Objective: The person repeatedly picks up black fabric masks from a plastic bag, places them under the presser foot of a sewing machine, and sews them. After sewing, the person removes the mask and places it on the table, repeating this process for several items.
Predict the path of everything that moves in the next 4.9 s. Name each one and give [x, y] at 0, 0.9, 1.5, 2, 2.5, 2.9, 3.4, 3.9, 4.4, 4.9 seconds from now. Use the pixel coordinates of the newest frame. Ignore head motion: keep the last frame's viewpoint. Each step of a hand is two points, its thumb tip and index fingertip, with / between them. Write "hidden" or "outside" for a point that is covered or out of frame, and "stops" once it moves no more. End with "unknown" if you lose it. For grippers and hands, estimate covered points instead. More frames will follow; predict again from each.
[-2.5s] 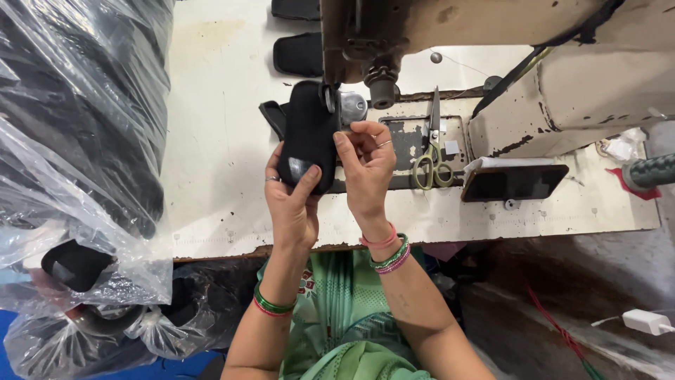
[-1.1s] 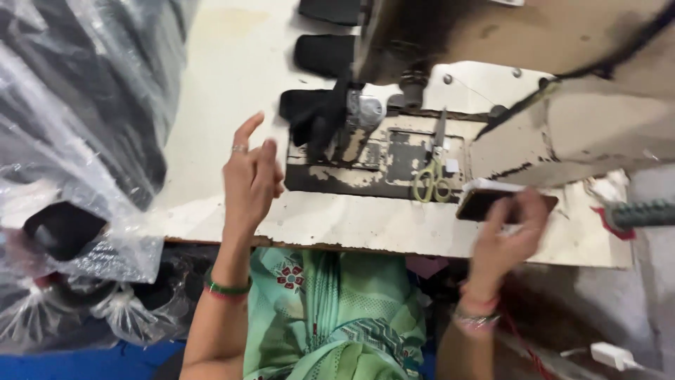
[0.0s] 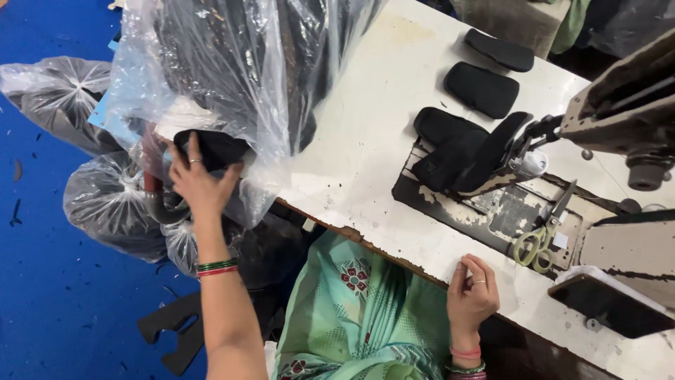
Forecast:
black fabric piece: [212, 150] [353, 216] [449, 289] [465, 259] [514, 166] [511, 151] [511, 147] [526, 145] [531, 129] [528, 118]
left hand: [236, 166]/[193, 136] [331, 228]/[338, 221] [442, 267]/[447, 250] [465, 233]/[466, 218] [524, 128]/[519, 121] [516, 128]/[505, 96] [509, 175]/[511, 142] [517, 183]/[524, 135] [524, 162]/[531, 118] [535, 153]/[527, 109]
right hand: [463, 263]/[465, 259] [450, 282]/[439, 262] [469, 324]/[481, 311] [484, 309]/[496, 310] [522, 205]/[533, 209] [510, 194]/[527, 202] outside outside [509, 280]/[518, 272] [493, 276]/[500, 268]

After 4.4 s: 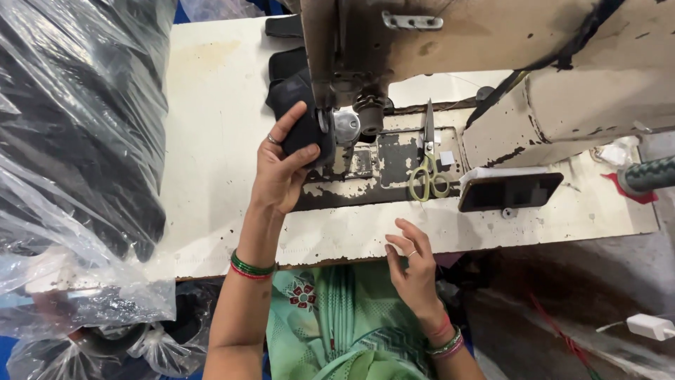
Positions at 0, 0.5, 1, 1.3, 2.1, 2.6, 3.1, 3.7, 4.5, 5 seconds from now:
black fabric piece: [302, 120] [292, 114] [296, 139] [294, 136] [290, 139] [305, 156] [312, 154] [297, 126] [313, 111] [313, 111]
left hand: [318, 150]/[304, 107] [321, 137]/[295, 102] [317, 159]/[310, 135] [315, 158]/[305, 132] [278, 153]/[241, 130] [301, 188]/[279, 166] [320, 188]/[289, 170] [309, 156]/[268, 132] [262, 165]/[245, 147] [110, 262]/[73, 263]
right hand: [390, 245]/[390, 235] [374, 249]/[372, 241] [334, 179]/[328, 170] [326, 165]/[321, 168] [332, 145]/[329, 161] [326, 162]/[320, 161] [339, 160]/[346, 153] [453, 150]/[455, 143] [578, 172]/[614, 167] [415, 214]/[416, 207]

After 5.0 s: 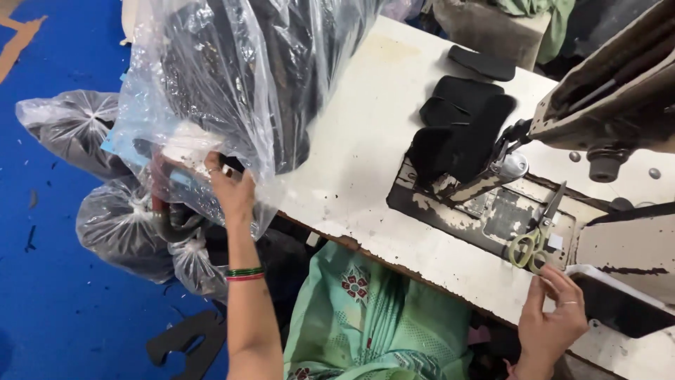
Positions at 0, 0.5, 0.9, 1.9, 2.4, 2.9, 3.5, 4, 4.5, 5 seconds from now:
black fabric piece: [230, 164] [184, 197] [454, 271] [442, 290] [495, 220] [508, 161] [503, 148] [504, 143] [510, 132] [511, 127]
left hand: [244, 166]/[221, 151] [182, 216]/[171, 213] [439, 334]/[452, 313] [448, 274]/[444, 260] [510, 194]/[509, 184] [526, 128]/[522, 108] [499, 192]/[510, 155] [501, 180]/[511, 140] [509, 170]/[519, 127] [518, 160]/[520, 119]
right hand: [539, 278]/[544, 273] [485, 282]/[488, 270] [481, 288]/[463, 271] [469, 337]/[482, 336] [512, 261]/[541, 262] [510, 198]/[534, 199] [515, 202]/[536, 197] outside [672, 277]/outside [531, 265]/[538, 259]

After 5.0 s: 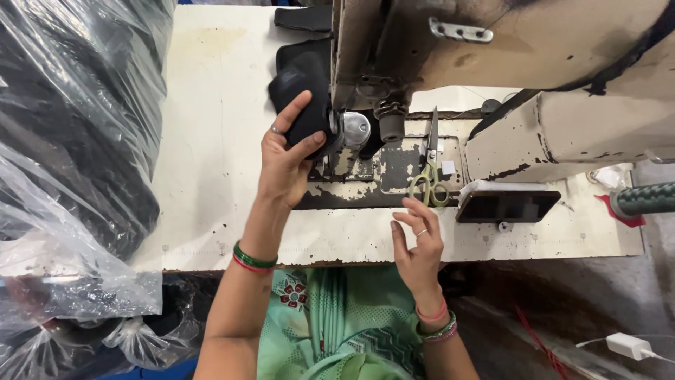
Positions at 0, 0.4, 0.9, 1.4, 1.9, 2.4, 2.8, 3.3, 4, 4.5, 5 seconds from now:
black fabric piece: [304, 110] [294, 138] [296, 137] [289, 141] [306, 154] [316, 162] [308, 145] [296, 116] [303, 142] stops
black fabric piece: [84, 275] [84, 275] [84, 275] [84, 275] [84, 275] [84, 275] [84, 275] [84, 275] [84, 275] [56, 294] [24, 316]
left hand: [325, 139]/[311, 97] [328, 169]/[302, 129] [322, 161]/[307, 130] [276, 155]/[237, 132] [296, 176]/[281, 153] [315, 189]/[304, 170] [314, 171]/[290, 155] [306, 143]/[270, 118] [156, 210]/[185, 209] [115, 263]/[68, 257] [27, 330]/[4, 333]
right hand: [395, 221]/[396, 214] [344, 182]/[342, 171] [333, 168]/[328, 169] [340, 148]/[336, 163] [326, 164]/[322, 157] [337, 158]/[349, 157] [357, 162]/[369, 152] [639, 166]/[638, 170] [498, 227]/[509, 222] [415, 232]/[414, 226] [392, 250]/[392, 243]

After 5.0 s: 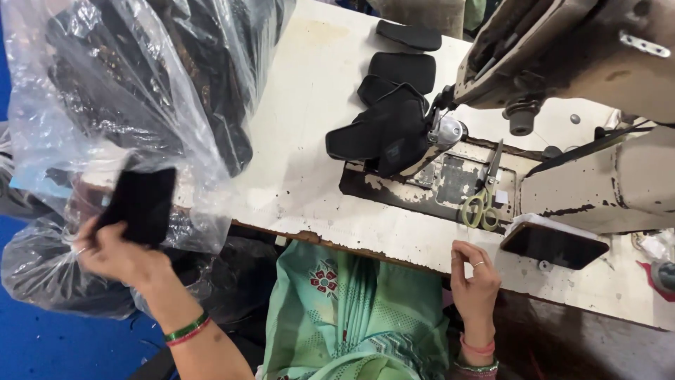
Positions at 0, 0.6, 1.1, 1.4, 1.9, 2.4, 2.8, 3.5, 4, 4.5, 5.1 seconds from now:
black fabric piece: [140, 207] [388, 256] [383, 258] [382, 258] [385, 252] [419, 170] [415, 138] [408, 131] [414, 125] [421, 108] [408, 121]
left hand: [116, 226]/[100, 222] [335, 232]/[348, 212] [373, 237]/[378, 222] [379, 244]/[376, 237] [386, 235]/[381, 225] [427, 136]/[421, 133] [434, 108]/[425, 87] [423, 151]/[421, 120] [428, 157]/[427, 116] [435, 133]/[435, 93] [433, 151]/[424, 109]
right hand: [455, 251]/[457, 244] [405, 272]/[407, 241] [411, 285]/[418, 271] [410, 287]/[424, 284] [419, 283]/[434, 288] [450, 199]/[468, 197] [435, 171]/[451, 176] outside outside [465, 239]/[469, 231] [435, 186]/[439, 173]

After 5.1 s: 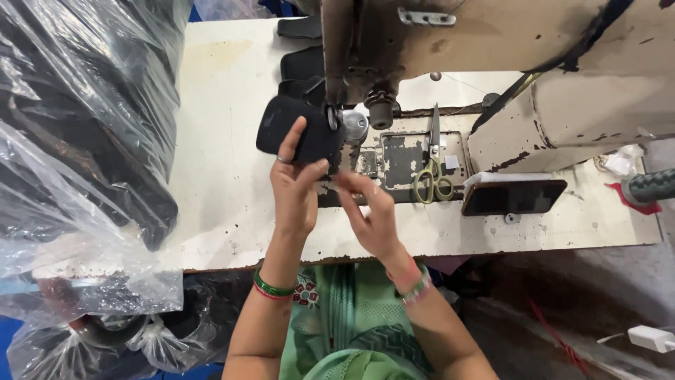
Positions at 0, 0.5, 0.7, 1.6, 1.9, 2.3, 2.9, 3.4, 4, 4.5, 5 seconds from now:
black fabric piece: [299, 133] [292, 136] [293, 135] [295, 154] [300, 163] [306, 157] [295, 124] [296, 106] [277, 141] stops
black fabric piece: hidden hidden hidden hidden hidden hidden hidden hidden hidden [127, 255] [238, 271]
left hand: [324, 160]/[304, 119] [321, 157]/[309, 130] [320, 155]/[310, 130] [297, 168]/[272, 143] [310, 186]/[288, 165] [321, 179]/[292, 163] [310, 146]/[275, 126] [302, 128]/[279, 101] [109, 269]/[93, 263] [138, 253]/[123, 246] [202, 287]/[182, 258]
right hand: [343, 191]/[343, 177] [332, 165]/[326, 167] [332, 159]/[328, 165] [329, 156]/[322, 158] [332, 155]/[330, 154] [340, 152]/[352, 146] [501, 138]/[509, 135] [593, 144]/[638, 131] [381, 221]/[381, 213] [378, 238]/[377, 228] [327, 279]/[327, 250]

